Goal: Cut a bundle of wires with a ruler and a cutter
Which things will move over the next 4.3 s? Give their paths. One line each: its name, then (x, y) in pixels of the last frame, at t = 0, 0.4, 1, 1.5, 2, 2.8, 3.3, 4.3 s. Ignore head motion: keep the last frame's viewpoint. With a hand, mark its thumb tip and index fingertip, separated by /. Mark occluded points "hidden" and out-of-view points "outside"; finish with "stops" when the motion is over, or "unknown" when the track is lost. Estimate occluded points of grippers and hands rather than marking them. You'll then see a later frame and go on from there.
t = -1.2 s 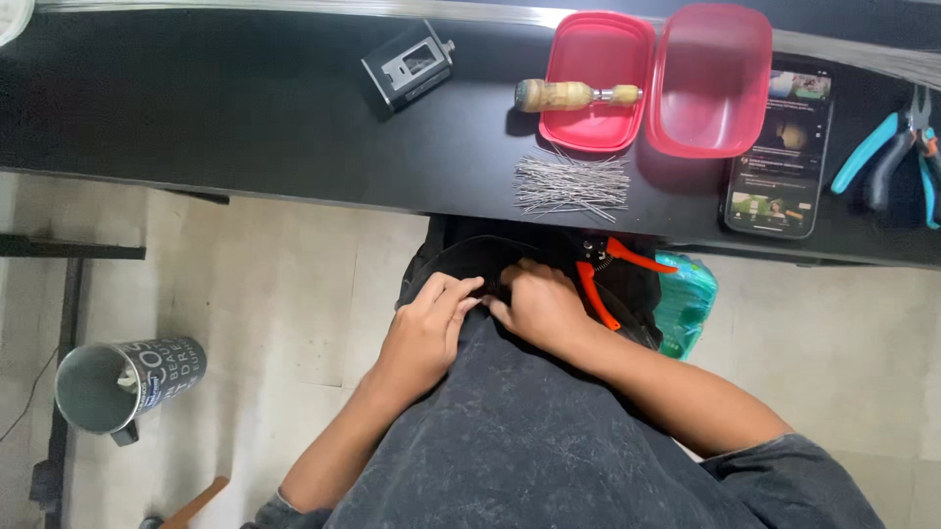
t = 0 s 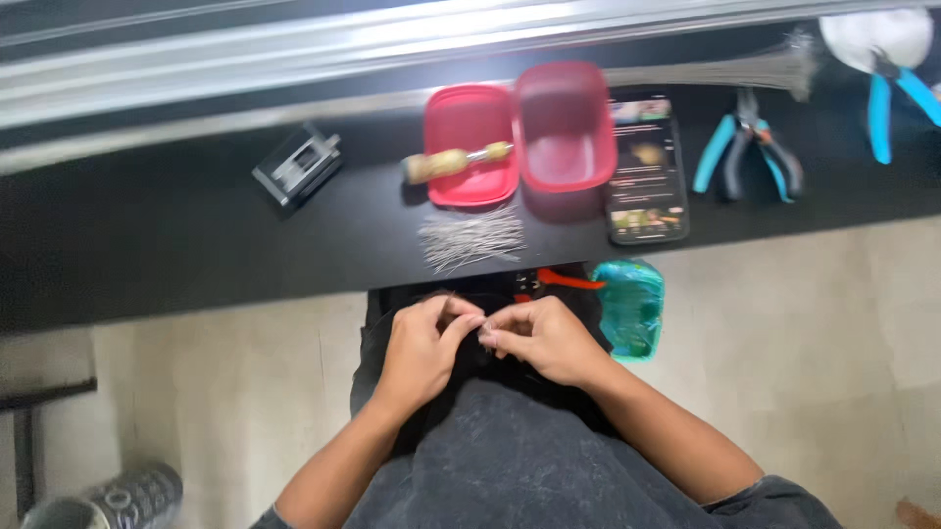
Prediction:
orange-handled wire cutter: (538, 285) (538, 285) (538, 285) (538, 285) (538, 285) (554, 319) (762, 372) (822, 178)
small metal ruler: hidden hidden (506, 317) (566, 349) hidden hidden (865, 295) (806, 130)
small bundle of thin wires: hidden (511, 341) (568, 303) hidden hidden hidden hidden hidden
left hand: (483, 317)/(488, 315) (501, 322)/(504, 329) (557, 304)/(555, 307) (596, 343)/(590, 293) (540, 308)/(549, 307) (618, 343)/(618, 331) (920, 287)/(879, 318) (515, 227)/(498, 202)
right hand: (488, 339)/(480, 332) (635, 326)/(627, 323) (637, 309)/(634, 300) (775, 235)/(761, 247) outside (589, 338)/(607, 292) (839, 353)/(852, 326) (815, 191)/(844, 135)

